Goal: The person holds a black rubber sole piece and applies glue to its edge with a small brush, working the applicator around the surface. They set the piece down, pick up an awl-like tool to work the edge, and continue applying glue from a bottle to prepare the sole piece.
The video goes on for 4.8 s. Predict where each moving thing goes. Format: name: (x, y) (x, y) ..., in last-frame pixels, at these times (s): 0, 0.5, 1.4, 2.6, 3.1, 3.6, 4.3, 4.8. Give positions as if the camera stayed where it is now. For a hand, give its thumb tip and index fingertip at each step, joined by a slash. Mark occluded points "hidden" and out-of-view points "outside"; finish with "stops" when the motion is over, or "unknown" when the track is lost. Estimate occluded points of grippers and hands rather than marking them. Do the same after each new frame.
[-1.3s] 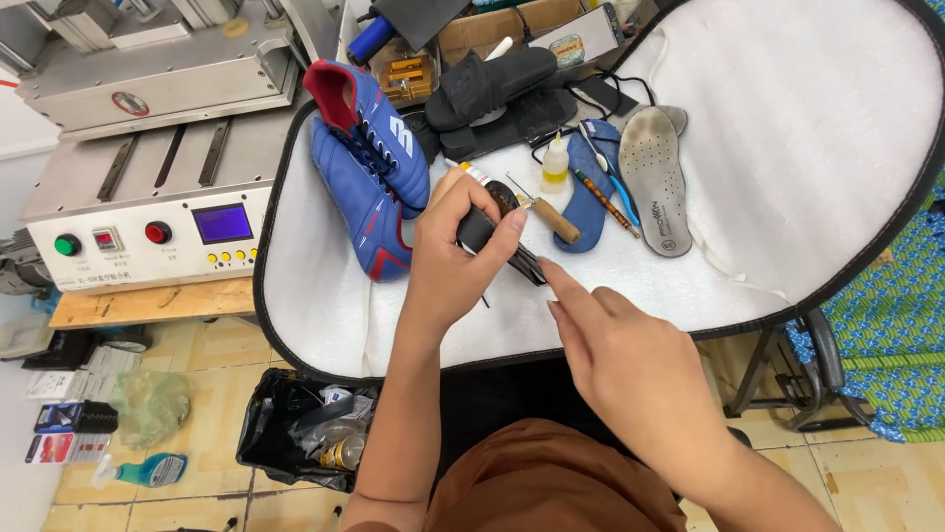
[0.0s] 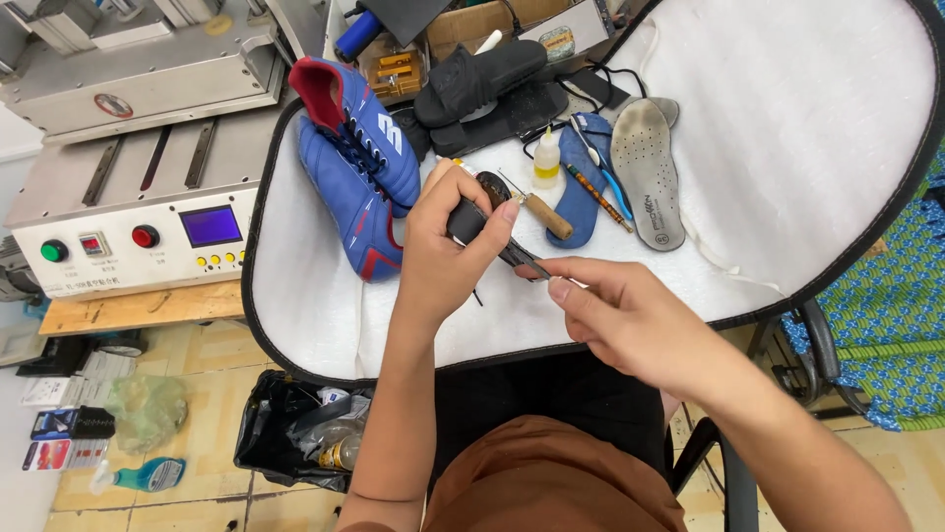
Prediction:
left hand: (510, 202)/(485, 222) (516, 201)/(486, 222) (529, 195)/(496, 221) (535, 199)/(507, 221) (534, 195)/(499, 221) (523, 197)/(495, 220) stops
right hand: (552, 284)/(512, 276) (541, 308)/(535, 267) (562, 293)/(531, 276) (555, 304)/(537, 271) (579, 315)/(556, 261) (601, 319)/(548, 251) (593, 313)/(546, 252) (587, 307)/(540, 250)

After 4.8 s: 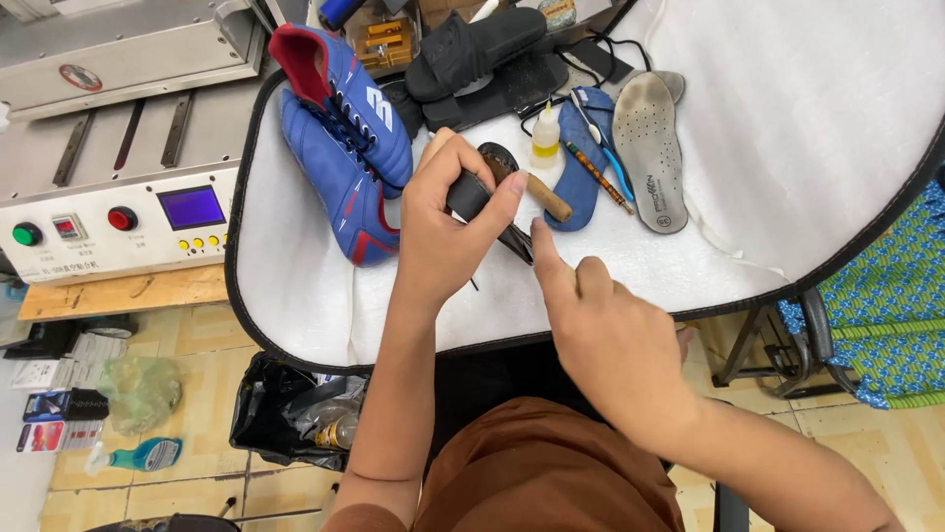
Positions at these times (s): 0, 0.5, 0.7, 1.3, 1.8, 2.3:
black rubber sole piece: (477, 202) (476, 203) (481, 205) (502, 210) (490, 205) (469, 205)
small wooden-handled metal tool: (560, 274) (555, 271) (563, 272) (590, 277) (559, 272) (601, 223)
left hand: (518, 174)/(489, 198) (524, 171)/(488, 199) (525, 174)/(491, 199) (549, 179)/(517, 206) (539, 177)/(503, 203) (510, 172)/(480, 201)
right hand: (589, 288)/(541, 228) (543, 284)/(522, 251) (593, 295)/(548, 230) (579, 278)/(538, 213) (556, 288)/(547, 213) (596, 241)/(601, 229)

